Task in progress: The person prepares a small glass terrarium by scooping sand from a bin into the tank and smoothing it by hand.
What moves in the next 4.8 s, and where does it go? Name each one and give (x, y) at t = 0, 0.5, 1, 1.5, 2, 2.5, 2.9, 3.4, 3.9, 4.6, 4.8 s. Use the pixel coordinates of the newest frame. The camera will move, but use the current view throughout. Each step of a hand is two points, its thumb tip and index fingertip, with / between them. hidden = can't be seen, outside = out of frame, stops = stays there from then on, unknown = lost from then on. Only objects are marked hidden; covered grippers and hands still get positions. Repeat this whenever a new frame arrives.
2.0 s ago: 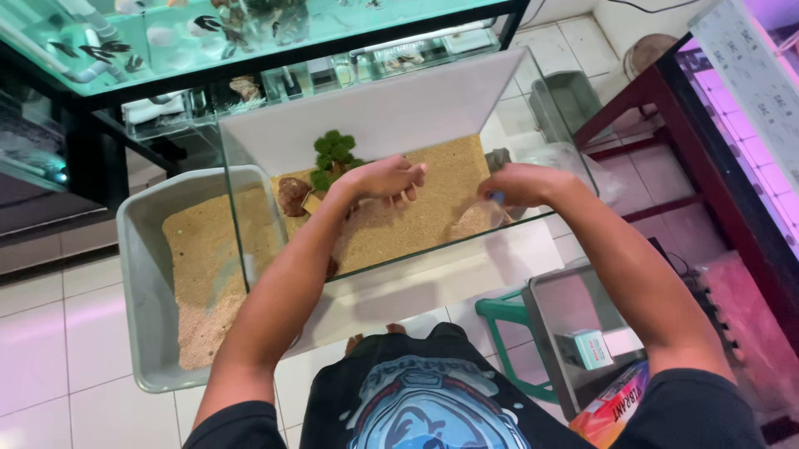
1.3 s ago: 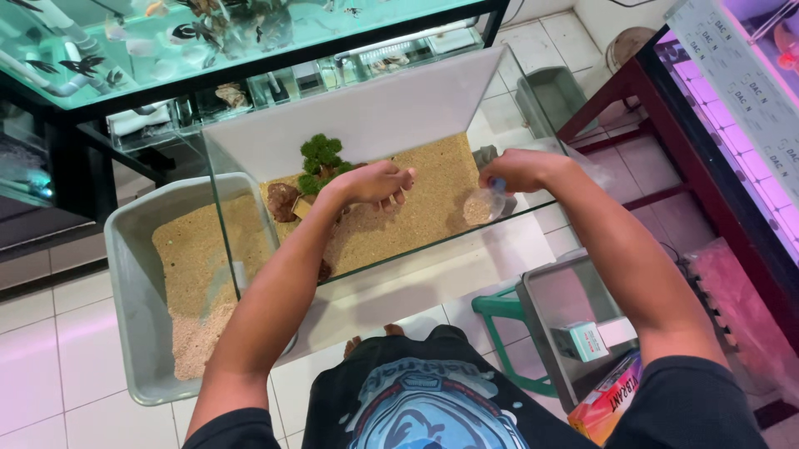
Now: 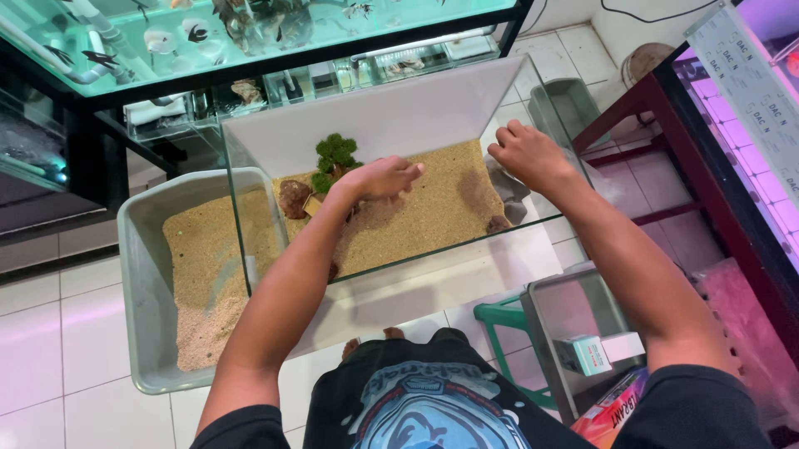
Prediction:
clear cut-bottle scoop with blue cap: (504, 178) (431, 156) (237, 209) (174, 283) (215, 333) (203, 342) (177, 339) (154, 317) (140, 316) (239, 222) (329, 189)
left hand: (422, 165)/(417, 178) (406, 124)/(411, 142) (194, 188)/(222, 172) (96, 320)/(108, 294) (133, 354)/(139, 334) (115, 359)/(124, 338) (88, 348)/(118, 322) (75, 323)/(119, 288) (76, 315)/(121, 276) (188, 173)/(239, 158) (271, 129)/(327, 129)
right hand: (511, 156)/(502, 153) (442, 169)/(445, 143) (254, 233)/(241, 187) (203, 296)/(176, 269) (237, 345)/(220, 324) (222, 345)/(209, 338) (198, 346)/(182, 329) (182, 332)/(164, 301) (164, 336)/(153, 299) (254, 251)/(254, 207) (345, 220)/(346, 180)

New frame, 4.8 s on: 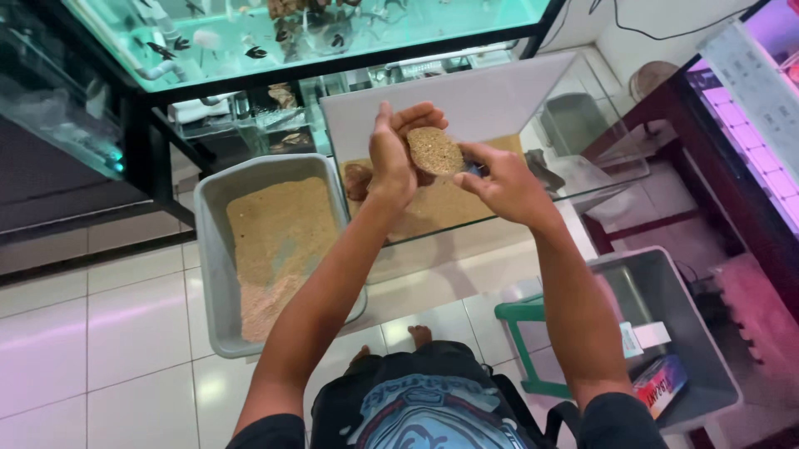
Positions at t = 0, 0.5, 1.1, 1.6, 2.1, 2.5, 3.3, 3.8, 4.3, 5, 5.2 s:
clear cut-bottle scoop with blue cap: (439, 152) (525, 150) (475, 198) (437, 220) (407, 226) (403, 227) (418, 212) (423, 204) (431, 206) (419, 219) (416, 228)
left hand: (382, 104)/(428, 105) (497, 101)/(505, 118) (453, 143)/(451, 164) (404, 169)/(402, 191) (401, 164)/(399, 190) stops
right hand: (454, 178)/(452, 145) (543, 167)/(532, 144) (499, 195)/(479, 187) (455, 210)/(436, 212) (425, 225)/(407, 218) (417, 228)/(403, 222) (437, 215)/(433, 215) (439, 203)/(435, 200) (447, 209)/(444, 208) (436, 221)/(429, 216) (430, 229)/(425, 223)

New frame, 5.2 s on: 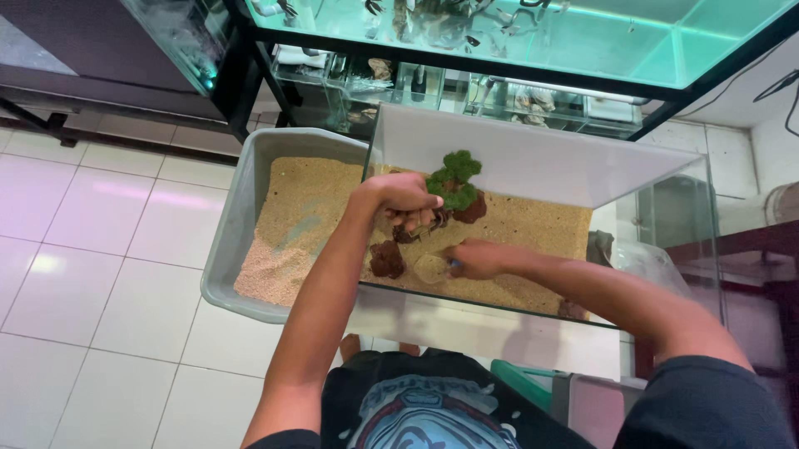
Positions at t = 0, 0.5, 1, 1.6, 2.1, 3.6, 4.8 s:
clear cut-bottle scoop with blue cap: (433, 267) (424, 266) (416, 256) (417, 257) (440, 258) (473, 244) (442, 228)
left hand: (437, 203)/(423, 224) (436, 203)/(422, 223) (437, 202)/(422, 224) (437, 201)/(422, 224) (437, 202)/(422, 224) (444, 215)/(440, 212) (430, 217)/(426, 214)
right hand: (446, 276)/(445, 265) (439, 275)/(437, 266) (432, 267)/(438, 259) (429, 268)/(436, 260) (449, 271)/(456, 263) (483, 247)/(481, 235) (487, 241)/(468, 211)

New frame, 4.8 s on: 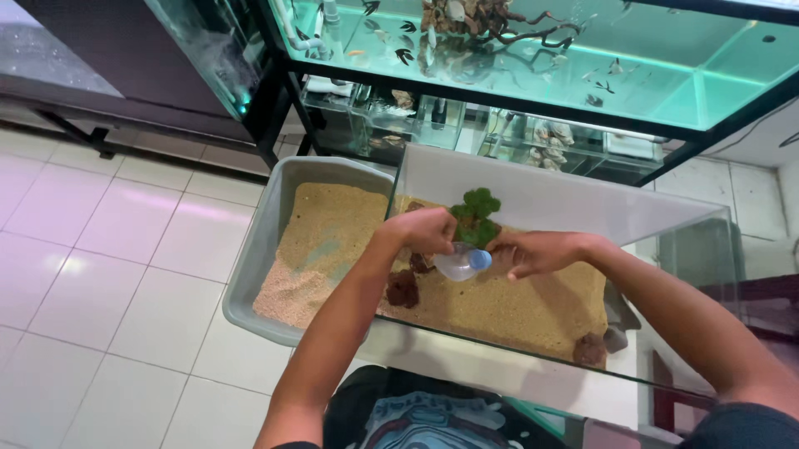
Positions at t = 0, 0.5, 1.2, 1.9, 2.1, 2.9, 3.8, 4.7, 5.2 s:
right hand: (504, 278)/(486, 247) (494, 263)/(486, 252) (476, 311)/(450, 298) (446, 321)/(425, 307) (439, 316)/(424, 291) (463, 323)/(440, 301) (475, 313)/(452, 292) (458, 324)/(436, 303) (444, 320)/(424, 297)

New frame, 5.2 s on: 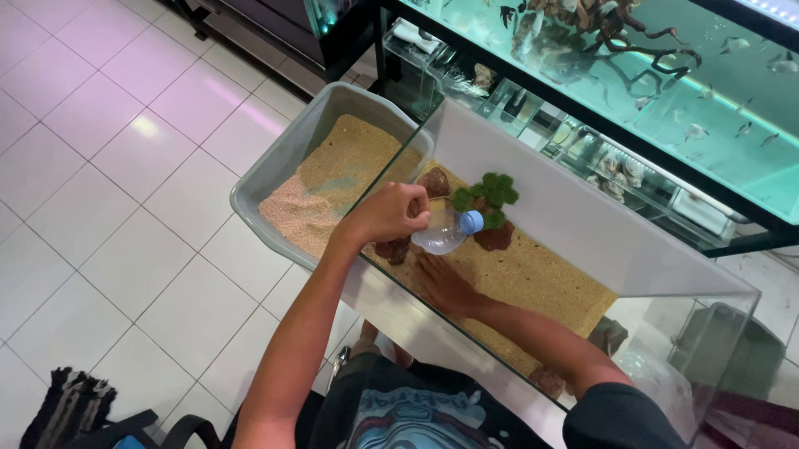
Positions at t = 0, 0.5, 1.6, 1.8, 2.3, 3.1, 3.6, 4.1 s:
clear cut-bottle scoop with blue cap: (444, 231) (446, 231) (448, 234) (443, 239) (442, 233) (312, 186) (339, 203) (298, 197)
left hand: (431, 217)/(422, 217) (433, 218)/(424, 219) (434, 222)/(424, 222) (434, 226)/(424, 224) (425, 217)/(434, 210) (307, 157)/(318, 155) (263, 193)/(278, 183) (237, 204)/(255, 179)
right hand: (420, 293)/(411, 264) (451, 298)/(451, 265) (464, 295)/(456, 268) (462, 287)/(450, 284) (472, 241)/(474, 221) (299, 211)/(301, 193) (349, 223)/(354, 211) (299, 219)/(308, 201)

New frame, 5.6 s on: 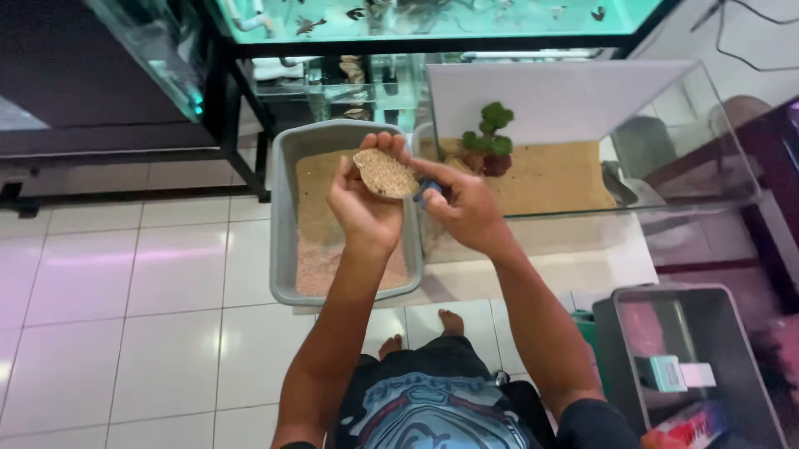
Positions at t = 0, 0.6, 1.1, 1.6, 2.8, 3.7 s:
clear cut-bottle scoop with blue cap: (391, 176) (646, 149) (660, 152) (625, 155) (635, 166) (680, 122)
left hand: (344, 157)/(372, 137) (596, 122)/(595, 130) (604, 99)/(600, 117) (578, 118)/(578, 133) (588, 118)/(589, 125) (596, 123)/(610, 104)
right hand: (430, 195)/(411, 162) (668, 168)/(666, 145) (684, 169)/(678, 146) (654, 168)/(643, 150) (666, 170)/(650, 159) (684, 150)/(695, 113)

